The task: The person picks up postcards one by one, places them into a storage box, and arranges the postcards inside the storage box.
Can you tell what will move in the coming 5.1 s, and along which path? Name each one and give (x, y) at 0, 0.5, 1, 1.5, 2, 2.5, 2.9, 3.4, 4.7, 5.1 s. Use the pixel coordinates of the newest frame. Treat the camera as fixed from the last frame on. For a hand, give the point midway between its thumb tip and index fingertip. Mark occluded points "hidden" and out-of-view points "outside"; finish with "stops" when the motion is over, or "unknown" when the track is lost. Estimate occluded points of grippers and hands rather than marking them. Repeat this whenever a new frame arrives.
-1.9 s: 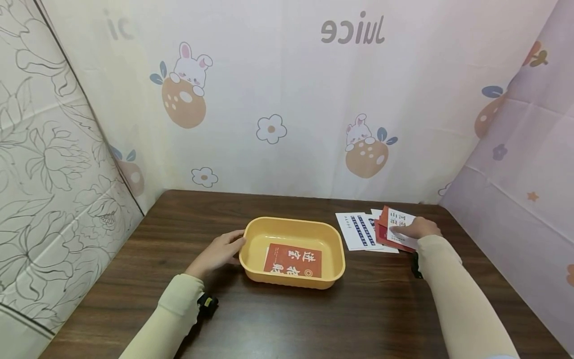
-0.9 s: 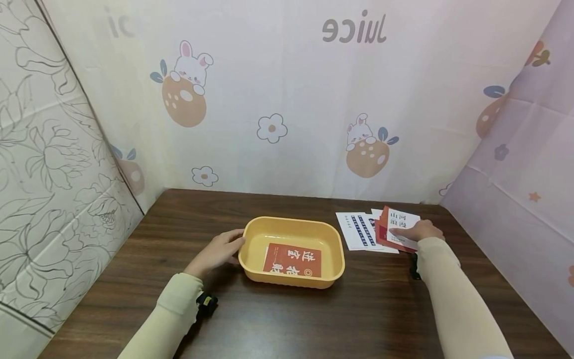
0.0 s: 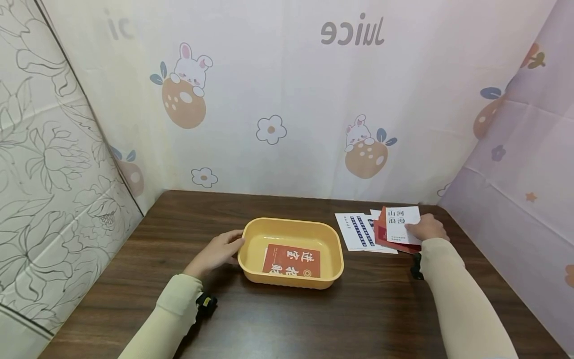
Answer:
white postcard with black characters: (404, 224) (404, 222) (399, 216) (393, 213) (382, 210) (363, 208) (348, 209) (336, 213) (308, 230) (299, 237)
right hand: (426, 226) (430, 216) (423, 209) (417, 205) (403, 200) (382, 196) (369, 195) (353, 199) (321, 214) (310, 220)

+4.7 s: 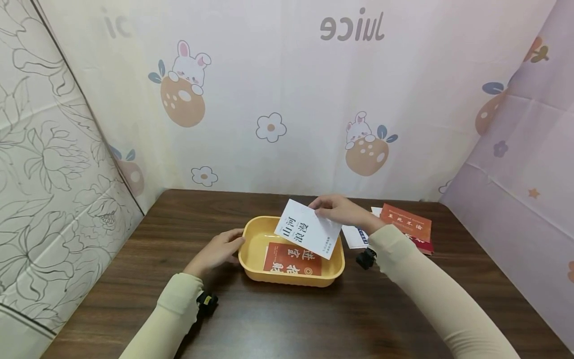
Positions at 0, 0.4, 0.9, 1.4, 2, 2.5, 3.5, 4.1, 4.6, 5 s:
white postcard with black characters: (309, 228) (300, 235) (294, 248) (292, 253) (293, 255) (292, 257) stops
right hand: (321, 212) (311, 218) (302, 231) (300, 237) (303, 242) (303, 245) (304, 249) (308, 238) (318, 228) (333, 221)

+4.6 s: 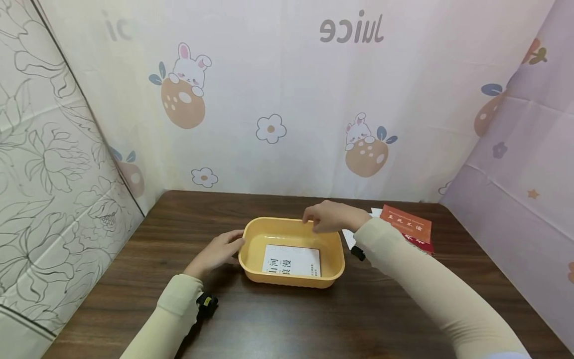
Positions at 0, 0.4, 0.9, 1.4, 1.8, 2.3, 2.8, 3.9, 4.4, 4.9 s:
orange postcard with white lettering: (405, 222) (405, 222) (405, 222) (405, 222) (388, 219) (397, 220) hidden (398, 229) stops
right hand: (318, 229) (333, 222) (360, 218) (387, 218) (399, 217) (413, 220) unknown

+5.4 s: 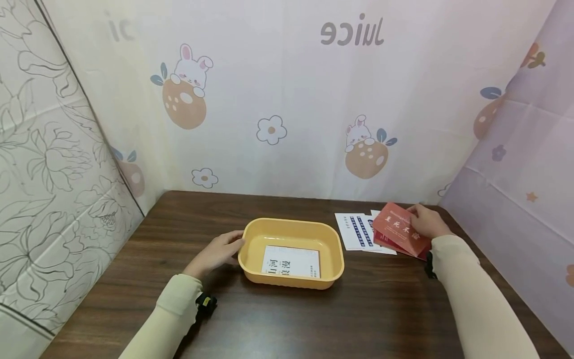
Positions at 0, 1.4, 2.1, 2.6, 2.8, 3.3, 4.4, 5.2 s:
orange postcard with white lettering: (401, 227) (373, 219) (346, 220) (325, 228) (318, 230) (302, 238) (292, 251) (293, 255)
right hand: (420, 215) (388, 204) (357, 205) (332, 212) (325, 215) (309, 222) (303, 239) (304, 246)

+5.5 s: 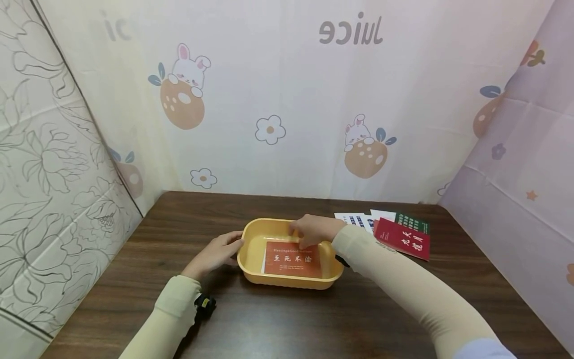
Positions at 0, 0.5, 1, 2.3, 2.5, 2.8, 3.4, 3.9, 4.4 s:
right hand: (303, 245) (314, 235) (326, 227) (395, 227) (400, 230) (406, 234) (408, 235) (409, 234) (410, 222)

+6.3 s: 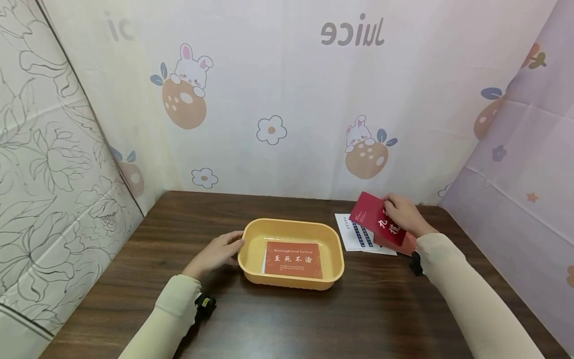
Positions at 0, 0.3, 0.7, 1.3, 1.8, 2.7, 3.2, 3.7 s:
dark red postcard with large white characters: (379, 219) (370, 218) (359, 219) (337, 224) (322, 230) (297, 239) (293, 250) (293, 253)
right hand: (392, 203) (381, 201) (368, 202) (347, 206) (330, 214) (306, 223) (303, 237) (302, 243)

